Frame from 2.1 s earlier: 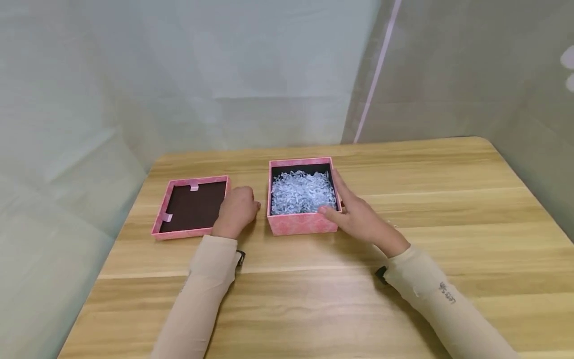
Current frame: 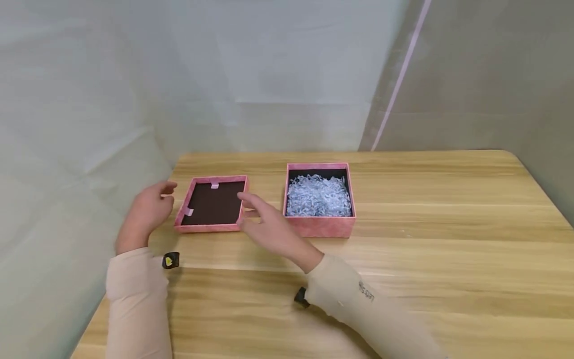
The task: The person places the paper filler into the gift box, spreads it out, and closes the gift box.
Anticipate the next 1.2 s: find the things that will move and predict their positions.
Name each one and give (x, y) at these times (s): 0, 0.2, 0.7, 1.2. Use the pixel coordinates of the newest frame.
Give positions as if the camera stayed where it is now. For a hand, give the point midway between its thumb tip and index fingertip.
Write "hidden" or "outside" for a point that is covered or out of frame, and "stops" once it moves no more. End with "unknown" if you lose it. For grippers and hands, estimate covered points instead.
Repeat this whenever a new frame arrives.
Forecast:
pink gift box lid with dark lining: (213, 203) (213, 203) (215, 201) (213, 166)

